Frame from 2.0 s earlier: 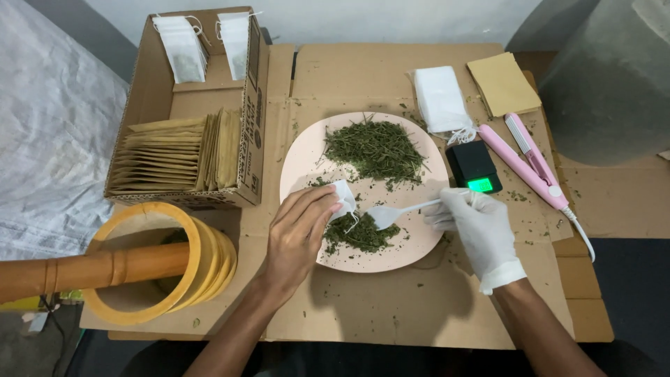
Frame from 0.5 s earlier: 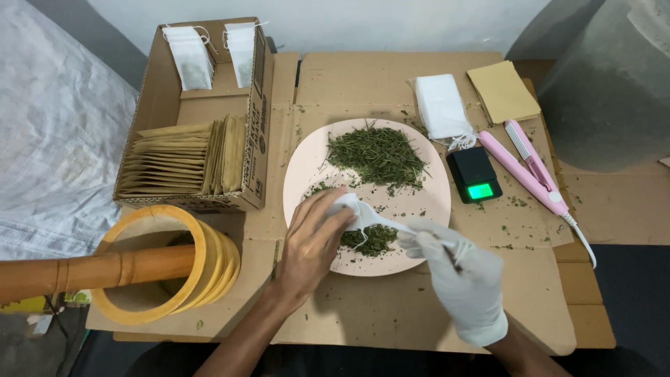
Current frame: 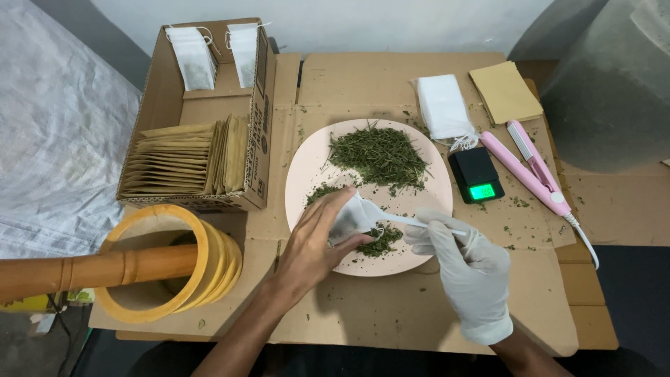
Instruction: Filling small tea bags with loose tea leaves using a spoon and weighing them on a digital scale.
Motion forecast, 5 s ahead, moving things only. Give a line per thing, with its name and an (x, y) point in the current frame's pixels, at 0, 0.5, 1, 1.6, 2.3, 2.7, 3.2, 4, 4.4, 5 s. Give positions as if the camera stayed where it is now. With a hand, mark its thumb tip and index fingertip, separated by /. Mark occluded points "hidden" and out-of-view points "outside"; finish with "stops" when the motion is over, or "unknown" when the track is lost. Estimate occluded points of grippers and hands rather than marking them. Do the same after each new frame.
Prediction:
white plastic spoon: (392, 218) (389, 217) (424, 199) (392, 221) (405, 201) (385, 209) (389, 194) (399, 204) (409, 193) (388, 201)
small white tea bag: (350, 218) (343, 211) (334, 204) (332, 203) (344, 207) (341, 207) (327, 195) (332, 200) (340, 206) (340, 205)
left hand: (369, 243)/(353, 191) (356, 226)/(342, 186) (346, 222)/(333, 182) (344, 222)/(335, 183) (354, 226)/(348, 188) (348, 221)/(342, 182) (333, 205)/(326, 169) (337, 211)/(333, 177) (344, 221)/(342, 188) (345, 221)/(341, 187)
right hand: (434, 227)/(425, 217) (425, 240)/(422, 220) (476, 189)/(458, 187) (418, 206)/(410, 206) (459, 196)/(442, 192) (428, 224)/(413, 210) (412, 194)/(407, 209) (441, 197)/(430, 197) (463, 191)/(447, 186) (424, 208)/(420, 196)

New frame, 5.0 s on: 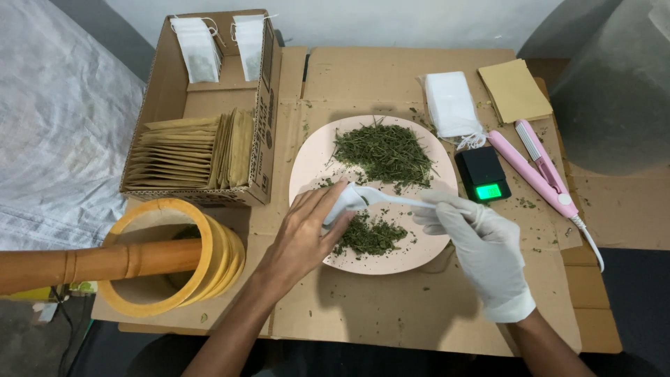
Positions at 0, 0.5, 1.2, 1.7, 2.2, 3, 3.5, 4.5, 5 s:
white plastic spoon: (394, 199) (387, 201) (401, 200) (387, 203) (392, 193) (428, 190) (419, 212) (412, 210) (388, 219)
small white tea bag: (344, 202) (342, 201) (327, 190) (326, 191) (326, 190) (326, 190) (329, 195) stops
left hand: (349, 218)/(346, 183) (346, 218)/(342, 182) (331, 204)/(326, 168) (330, 202)/(325, 168) (327, 205)/(323, 170) (328, 205)/(324, 171) (332, 204)/(328, 169) (334, 207)/(331, 173) (336, 207)/(334, 173)
right hand: (430, 206)/(426, 194) (422, 214)/(416, 202) (448, 199)/(434, 197) (416, 207)/(412, 197) (427, 202)/(421, 189) (472, 194)/(461, 184) (461, 211)/(448, 205) (453, 202)/(446, 199) (420, 208)/(411, 211)

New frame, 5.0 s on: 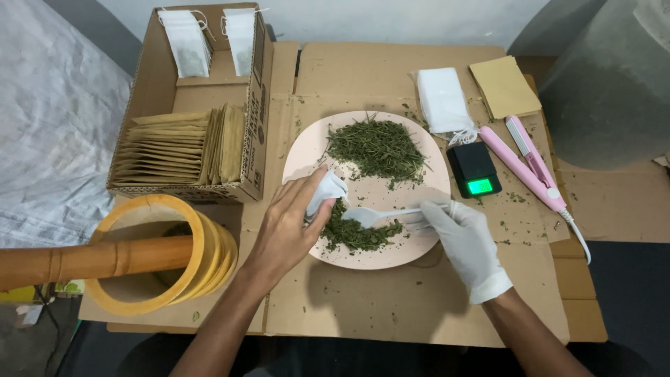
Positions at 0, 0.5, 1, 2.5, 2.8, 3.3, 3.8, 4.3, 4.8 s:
white plastic spoon: (381, 215) (406, 194) (390, 195) (441, 201) (422, 221) (426, 220) (410, 217) (403, 243) (394, 227)
small white tea bag: (327, 191) (333, 196) (341, 203) (322, 188) stops
left hand: (329, 203)/(327, 168) (337, 211)/(334, 176) (347, 221)/(346, 184) (324, 197)/(319, 161) stops
right hand: (413, 203)/(405, 206) (459, 189)/(449, 186) (438, 197)/(425, 192) (494, 186)/(476, 193) (472, 203)/(453, 210) (482, 207)/(462, 205) (462, 187)/(452, 198) (435, 198)/(432, 211) (419, 197)/(416, 209)

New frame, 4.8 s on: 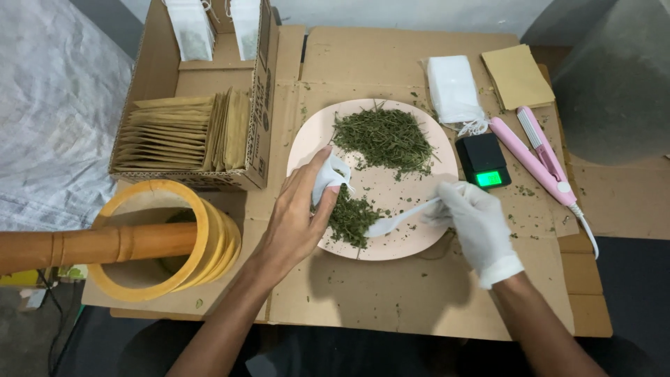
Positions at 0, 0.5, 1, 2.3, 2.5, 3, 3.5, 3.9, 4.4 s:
white plastic spoon: (400, 218) (399, 200) (421, 182) (413, 194) (413, 195) (413, 195) (428, 182) (400, 195) (390, 192)
small white tea bag: (331, 176) (331, 177) (344, 184) (356, 197) (358, 200) (354, 194) (354, 197) (354, 200) (343, 188)
left hand: (333, 187)/(330, 147) (331, 191)/(331, 157) (344, 200)/(342, 162) (358, 219)/(365, 180) (357, 218)/(365, 185) (353, 212)/(359, 179) (357, 213)/(359, 176) (360, 219)/(362, 181) (349, 201)/(338, 162)
right hand: (426, 188)/(422, 199) (441, 179)/(425, 187) (492, 165)/(467, 167) (473, 173)/(453, 174) (474, 173)/(451, 176) (474, 172)/(452, 174) (498, 165)/(476, 165) (448, 187)/(431, 192) (443, 220)/(431, 200)

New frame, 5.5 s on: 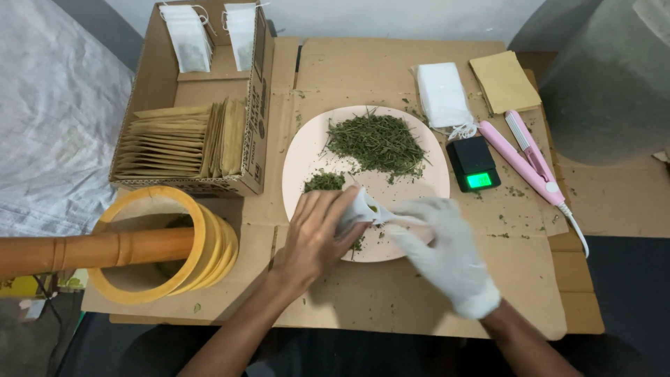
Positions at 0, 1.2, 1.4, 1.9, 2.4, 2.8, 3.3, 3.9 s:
small white tea bag: (361, 209) (376, 208) (376, 210) (375, 207) (381, 217) (374, 209) (369, 206) (387, 205)
left hand: (365, 224)/(357, 192) (361, 218)/(364, 213) (361, 213)/(364, 211) (362, 217)/(363, 216) (365, 227)/(365, 227) (357, 216)/(364, 213) (362, 221)/(366, 217) (367, 223)/(368, 209)
right hand: (391, 229)/(392, 209) (359, 226)/(366, 205) (368, 227)/(372, 216) (373, 228)/(375, 213) (367, 214)/(366, 201) (376, 217)/(373, 206) (361, 229)/(364, 209) (369, 224)/(374, 209)

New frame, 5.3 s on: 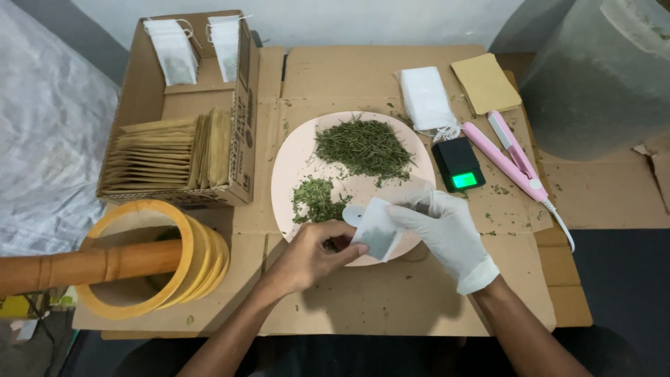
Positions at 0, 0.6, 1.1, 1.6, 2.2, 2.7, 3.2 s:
small white tea bag: (378, 229) (376, 223) (473, 149) (468, 147) (468, 147) (482, 144) (376, 202)
left hand: (363, 253)/(367, 249) (357, 247)/(359, 240) (337, 219)/(345, 218) (334, 215)/(337, 200) (334, 216)/(337, 200) (335, 210)/(337, 199) (352, 219)/(349, 188)
right hand: (375, 209)/(380, 201) (392, 204)/(395, 194) (503, 140)/(502, 141) (503, 161)/(512, 156) (495, 175)/(484, 154) (491, 160)/(491, 147) (393, 210)/(395, 182)

